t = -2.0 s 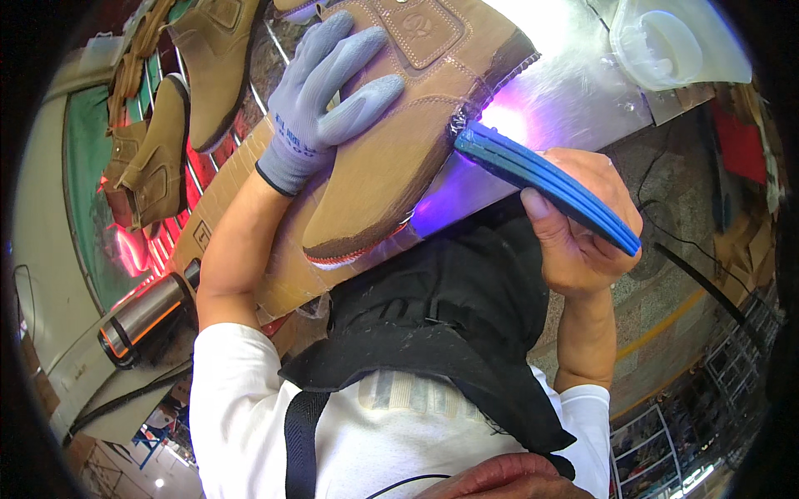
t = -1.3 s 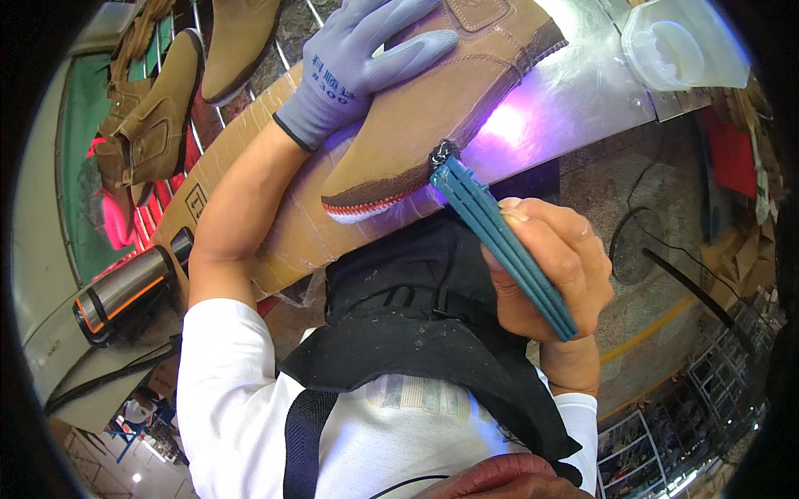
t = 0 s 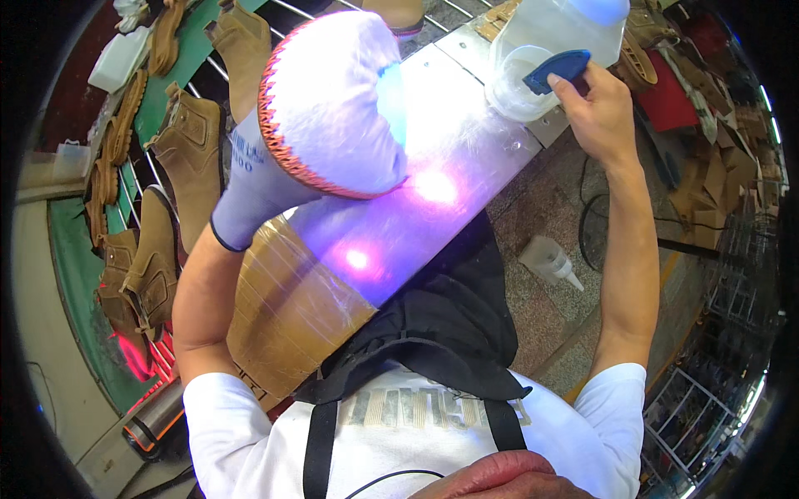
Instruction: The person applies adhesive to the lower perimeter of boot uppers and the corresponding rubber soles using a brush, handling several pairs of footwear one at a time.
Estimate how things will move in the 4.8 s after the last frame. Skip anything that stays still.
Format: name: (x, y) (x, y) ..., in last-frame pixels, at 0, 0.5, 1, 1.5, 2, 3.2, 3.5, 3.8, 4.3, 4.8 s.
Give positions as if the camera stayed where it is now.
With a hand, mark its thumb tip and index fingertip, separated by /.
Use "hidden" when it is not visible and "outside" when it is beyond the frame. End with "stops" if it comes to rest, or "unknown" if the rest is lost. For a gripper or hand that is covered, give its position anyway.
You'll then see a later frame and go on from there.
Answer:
tan suede ankle boot upper: (331, 106) (396, 127) (369, 152) (377, 169) (373, 187) (357, 183) (348, 195) (337, 203) (339, 218) (353, 209)
blue curved-handle brush: (558, 70) (552, 86) (591, 155) (565, 168) (575, 205) (577, 230) (547, 243) (523, 261) (579, 96) (541, 78)
left hand: (341, 176)/(335, 113) (314, 119)/(323, 27) (282, 135)/(319, 74) (286, 132)/(327, 83) (282, 163)/(324, 89) (297, 252)/(293, 139) (315, 277)/(301, 163) (313, 276)/(292, 176) (323, 188)/(335, 148) (322, 194)/(340, 150)
right hand: (556, 76)/(560, 75) (568, 83)/(562, 89) (611, 165)/(594, 131) (578, 189)/(573, 142) (584, 235)/(582, 187) (569, 240)/(588, 196) (539, 247)/(553, 210) (520, 263)/(524, 226) (575, 105)/(575, 100) (536, 81)/(540, 82)

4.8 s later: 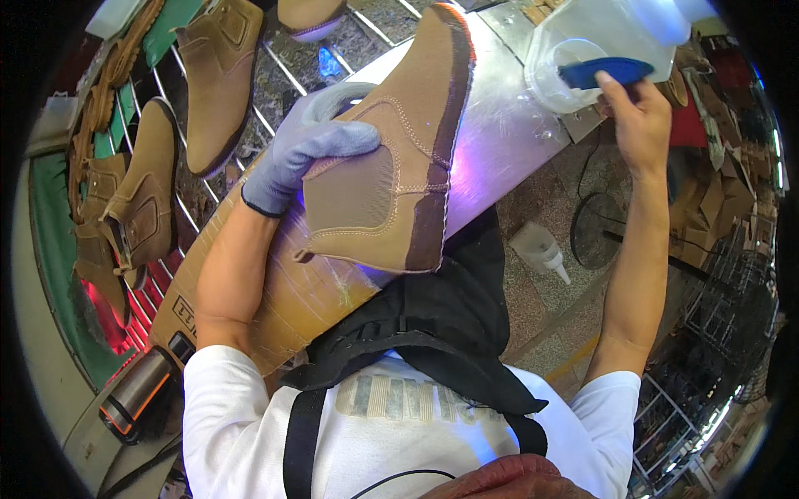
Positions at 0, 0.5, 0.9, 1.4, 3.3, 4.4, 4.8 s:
tan suede ankle boot upper: (393, 162) (378, 169) (375, 171) (370, 180) (364, 186) (323, 209) (317, 211)
blue curved-handle brush: (605, 72) (609, 109) (579, 94) (550, 121) (527, 235) (507, 283) (494, 299)
left hand: (366, 138)/(382, 94) (344, 147)/(381, 102) (348, 166)/(385, 114) (337, 171)/(374, 116) (313, 151)/(337, 107) (292, 148)/(305, 96) (287, 147)/(298, 96)
right hand: (601, 73)/(602, 75) (621, 112)/(607, 102) (568, 116)/(572, 79) (536, 143)/(544, 110) (508, 253)/(524, 230) (483, 301)/(492, 278) (472, 310)/(476, 291)

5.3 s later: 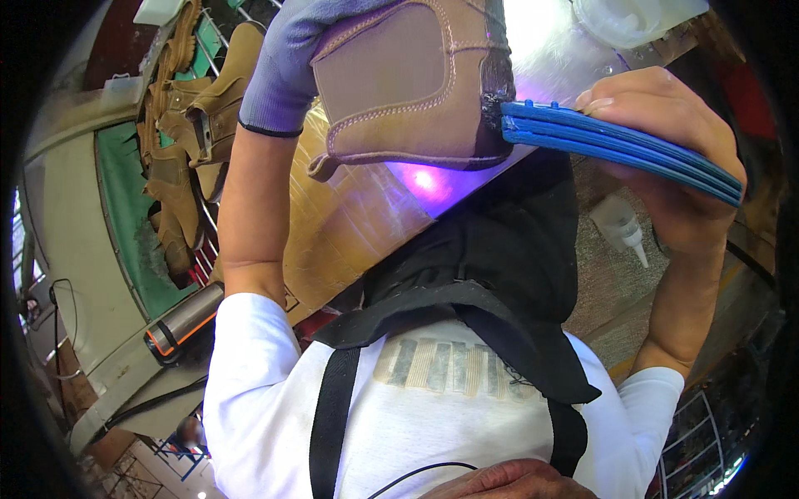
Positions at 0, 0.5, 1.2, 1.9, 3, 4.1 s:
tan suede ankle boot upper: (418, 75) (415, 60) outside outside (407, 65) outside
blue curved-handle brush: (622, 143) (647, 168) (656, 162) (610, 121) (636, 123) (630, 122)
right hand: (609, 165)/(596, 112) (644, 190)/(630, 101) (653, 147)/(683, 108) (621, 112)/(631, 82) (646, 156)/(635, 86) (638, 132)/(616, 122)

